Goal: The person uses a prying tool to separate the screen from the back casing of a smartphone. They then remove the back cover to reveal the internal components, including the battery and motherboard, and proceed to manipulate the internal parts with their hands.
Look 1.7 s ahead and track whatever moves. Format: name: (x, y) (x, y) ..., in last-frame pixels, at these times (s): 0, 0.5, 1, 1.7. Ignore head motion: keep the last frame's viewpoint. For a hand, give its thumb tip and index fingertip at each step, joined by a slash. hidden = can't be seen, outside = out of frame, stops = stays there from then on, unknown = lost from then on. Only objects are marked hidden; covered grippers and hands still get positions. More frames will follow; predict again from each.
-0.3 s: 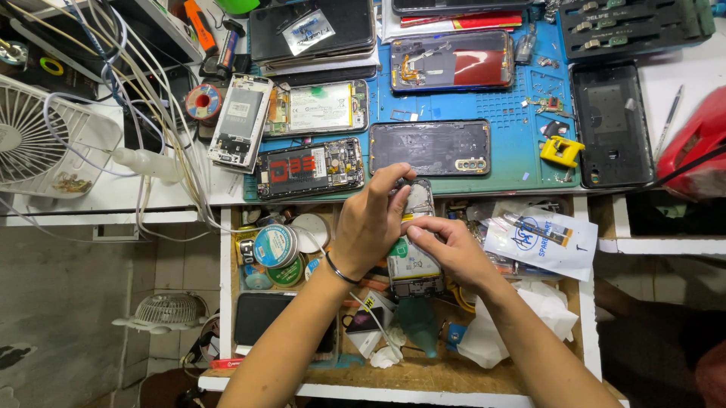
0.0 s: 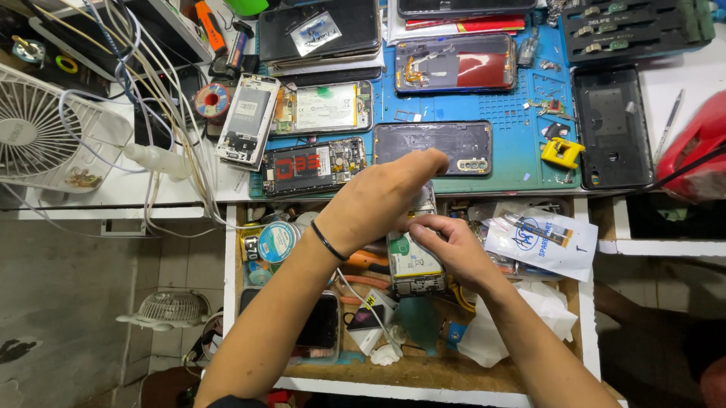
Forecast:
left hand: (423, 185)/(436, 165) (424, 176)/(437, 162) (431, 163)/(435, 157) (464, 141)/(429, 134)
right hand: (410, 230)/(397, 228) (409, 226)/(396, 217) stops

